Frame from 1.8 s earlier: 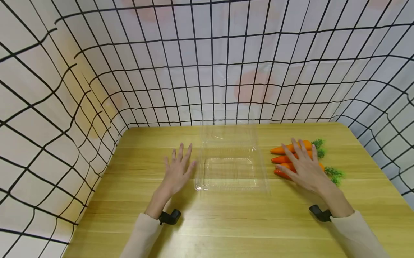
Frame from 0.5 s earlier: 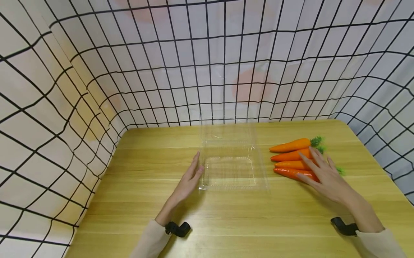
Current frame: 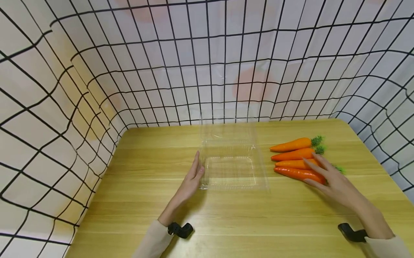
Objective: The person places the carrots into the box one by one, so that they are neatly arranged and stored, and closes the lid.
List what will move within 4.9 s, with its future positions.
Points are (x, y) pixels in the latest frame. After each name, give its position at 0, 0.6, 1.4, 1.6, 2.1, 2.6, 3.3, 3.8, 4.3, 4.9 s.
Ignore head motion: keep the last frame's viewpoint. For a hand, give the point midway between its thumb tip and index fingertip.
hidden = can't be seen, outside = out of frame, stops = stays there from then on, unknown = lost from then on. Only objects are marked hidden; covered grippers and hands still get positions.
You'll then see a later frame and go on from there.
glossy red-orange carrot: (300, 174) (302, 171) (299, 173) (298, 172) (288, 158) (264, 151) (239, 154) (233, 155) (227, 158) (224, 160)
right hand: (307, 169) (308, 173) (307, 175) (308, 173) (298, 161) (273, 154) (247, 153) (239, 153) (233, 155) (232, 158)

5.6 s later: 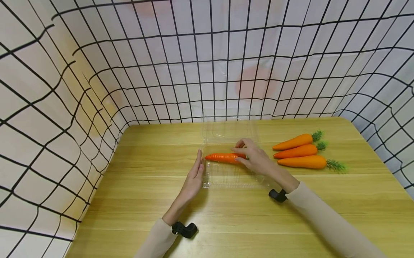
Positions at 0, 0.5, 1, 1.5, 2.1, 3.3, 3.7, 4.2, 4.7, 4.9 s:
glossy red-orange carrot: (227, 158) (228, 167) stops
light orange carrot: (304, 163) (304, 163) (304, 163) (304, 163) (303, 163) (295, 156) (280, 151) (261, 149) (247, 150) (241, 152)
right hand: (235, 154) (254, 149) (277, 154) (296, 158) (308, 162) (301, 158) (288, 152) (267, 149) (252, 150) (248, 151)

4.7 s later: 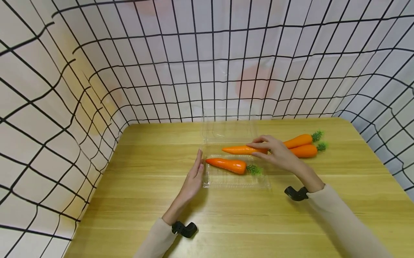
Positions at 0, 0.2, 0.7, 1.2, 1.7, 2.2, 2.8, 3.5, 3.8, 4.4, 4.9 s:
light orange carrot: (247, 150) (241, 151) (236, 154) (231, 157) (227, 158) stops
right hand: (252, 150) (248, 151) (242, 153) (237, 156) (234, 157) (233, 158) (233, 157) (254, 148) (271, 148) (293, 152) (301, 156)

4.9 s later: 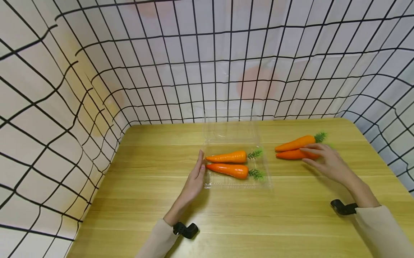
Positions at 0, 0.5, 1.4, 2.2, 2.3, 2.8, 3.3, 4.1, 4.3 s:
dark orange carrot: (297, 154) (300, 155) (291, 151) (262, 157) (260, 156) (249, 158) (242, 160) (235, 165) (234, 164)
right hand: (303, 156) (306, 157) (299, 153) (271, 157) (268, 157) (257, 158) (249, 162) (241, 165) (240, 165)

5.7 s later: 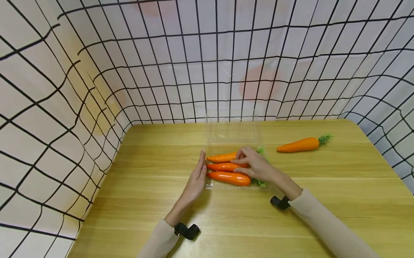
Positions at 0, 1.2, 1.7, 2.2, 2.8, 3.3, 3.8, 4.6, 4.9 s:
right hand: (235, 167) (262, 147) (284, 142) (295, 140) (303, 143) (304, 143) (303, 145) (302, 148) (302, 148)

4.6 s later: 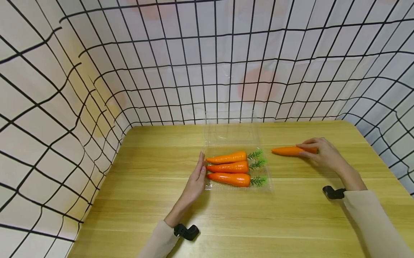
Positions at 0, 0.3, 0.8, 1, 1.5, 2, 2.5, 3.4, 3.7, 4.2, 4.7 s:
matte orange carrot: (295, 151) (294, 152) (294, 153) (294, 153) (291, 146) (280, 149) (268, 154) (254, 156) (248, 157) (239, 159) (232, 162)
right hand: (301, 149) (300, 149) (299, 150) (298, 151) (297, 146) (286, 149) (274, 154) (259, 156) (254, 157) (243, 159) (237, 161)

